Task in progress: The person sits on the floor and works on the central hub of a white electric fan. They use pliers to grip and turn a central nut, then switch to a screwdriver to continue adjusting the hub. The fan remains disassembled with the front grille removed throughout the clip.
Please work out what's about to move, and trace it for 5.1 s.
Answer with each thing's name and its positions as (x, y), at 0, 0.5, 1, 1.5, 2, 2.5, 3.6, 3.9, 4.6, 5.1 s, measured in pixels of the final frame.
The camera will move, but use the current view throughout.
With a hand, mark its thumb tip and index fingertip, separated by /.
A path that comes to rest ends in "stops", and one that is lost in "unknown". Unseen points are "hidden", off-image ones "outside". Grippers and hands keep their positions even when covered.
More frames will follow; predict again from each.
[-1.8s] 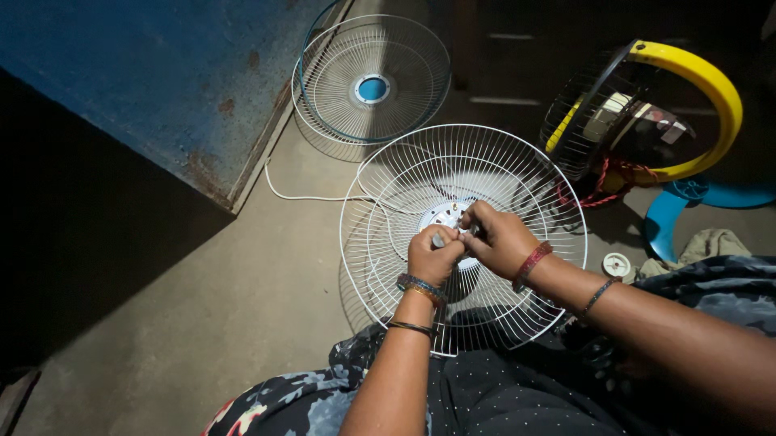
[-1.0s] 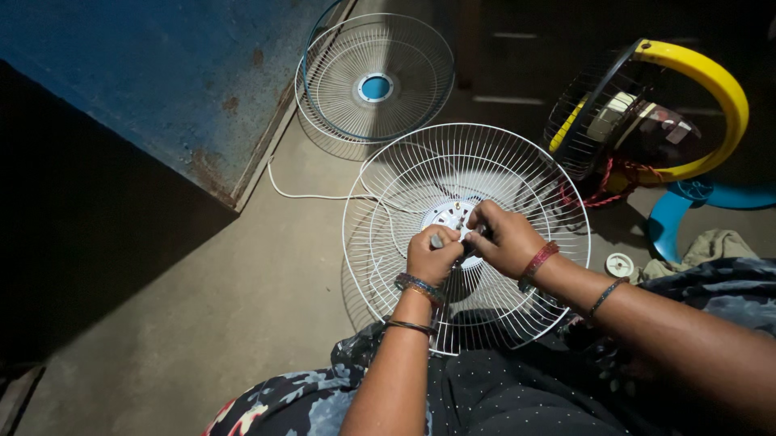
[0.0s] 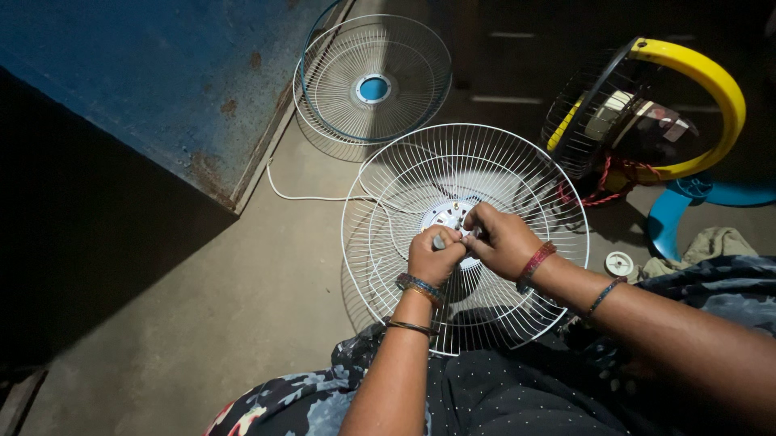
metal pliers with dark handles: (458, 236) (459, 238) (458, 236) (454, 239) (452, 236) (451, 240) (458, 247) (457, 250) (454, 237) (420, 228)
left hand: (460, 246)/(454, 249) (459, 246)/(453, 250) (460, 246)/(454, 249) (468, 246)/(449, 218) (472, 246)/(437, 195) (467, 240)/(422, 197) (481, 260)/(456, 235) (479, 266)/(457, 230) (472, 255)/(442, 212) (401, 221)/(398, 221)
right hand: (465, 241)/(473, 226) (468, 242)/(475, 226) (467, 241)/(475, 225) (468, 246)/(467, 224) (448, 254)/(457, 237) (445, 250)/(433, 228) (476, 276)/(431, 226) (467, 275)/(442, 234) (446, 214)/(445, 203) (427, 198)/(426, 181)

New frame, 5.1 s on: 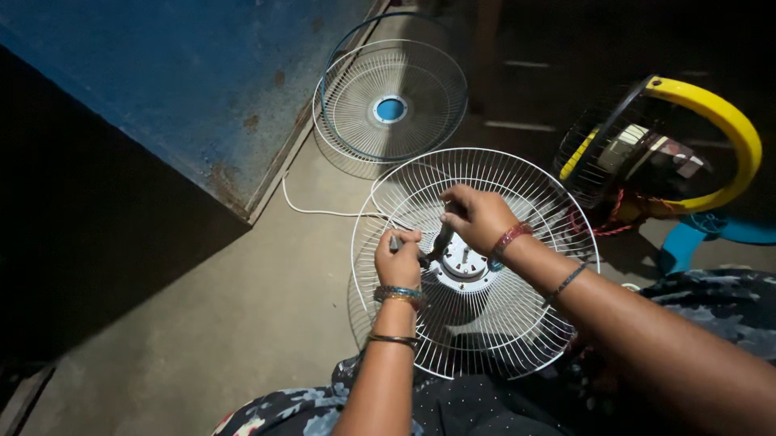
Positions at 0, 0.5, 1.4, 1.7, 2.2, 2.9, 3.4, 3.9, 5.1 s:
metal pliers with dark handles: (434, 246) (436, 234) (441, 236) (438, 234) (415, 231) (409, 230) (425, 227) (423, 233) (406, 224)
left hand: (415, 237)/(412, 237) (430, 237)/(425, 232) (433, 238)/(428, 234) (433, 240)/(428, 229) (433, 237)/(418, 215) (447, 249)/(433, 226) (443, 227)/(429, 205) (445, 241)/(430, 208) (437, 230)/(408, 223)
right hand: (443, 217)/(443, 200) (441, 218)/(440, 202) (448, 221)/(448, 205) (443, 228)/(442, 204) (395, 247)/(425, 223) (393, 228)/(430, 224) (430, 260)/(401, 191) (430, 260)/(405, 205) (395, 224)/(429, 213)

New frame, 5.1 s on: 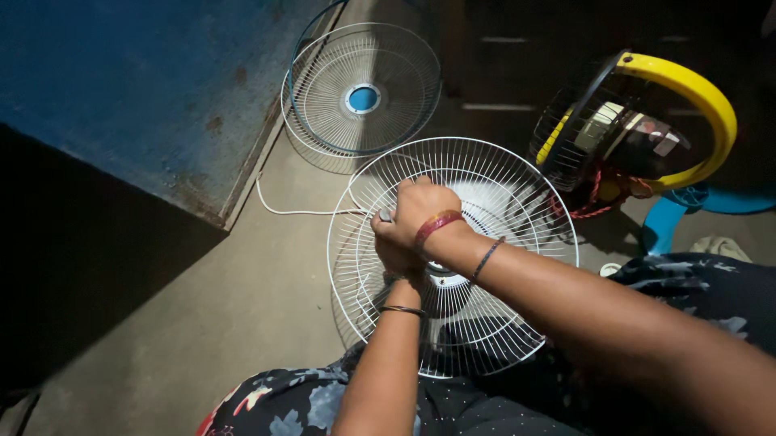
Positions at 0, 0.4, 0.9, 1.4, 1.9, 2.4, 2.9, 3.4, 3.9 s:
metal pliers with dark handles: (389, 216) (386, 211) (399, 216) (399, 215) (400, 213) (410, 208) (445, 197) (459, 207) (463, 210)
left hand: (421, 219)/(392, 214) (419, 214)/(383, 211) (430, 234)/(404, 199) (423, 235)/(404, 203) (426, 236)/(409, 200) (418, 225)/(413, 195) (431, 185)/(428, 183) (440, 192)/(438, 189) (450, 195)/(446, 193)
right hand: (376, 217)/(410, 203) (375, 221)/(404, 203) (420, 247)/(384, 192) (414, 251)/(395, 199) (401, 251)/(406, 198) (403, 198)/(414, 179) (455, 178)/(475, 164) (476, 186)/(495, 178) (477, 193)/(497, 184)

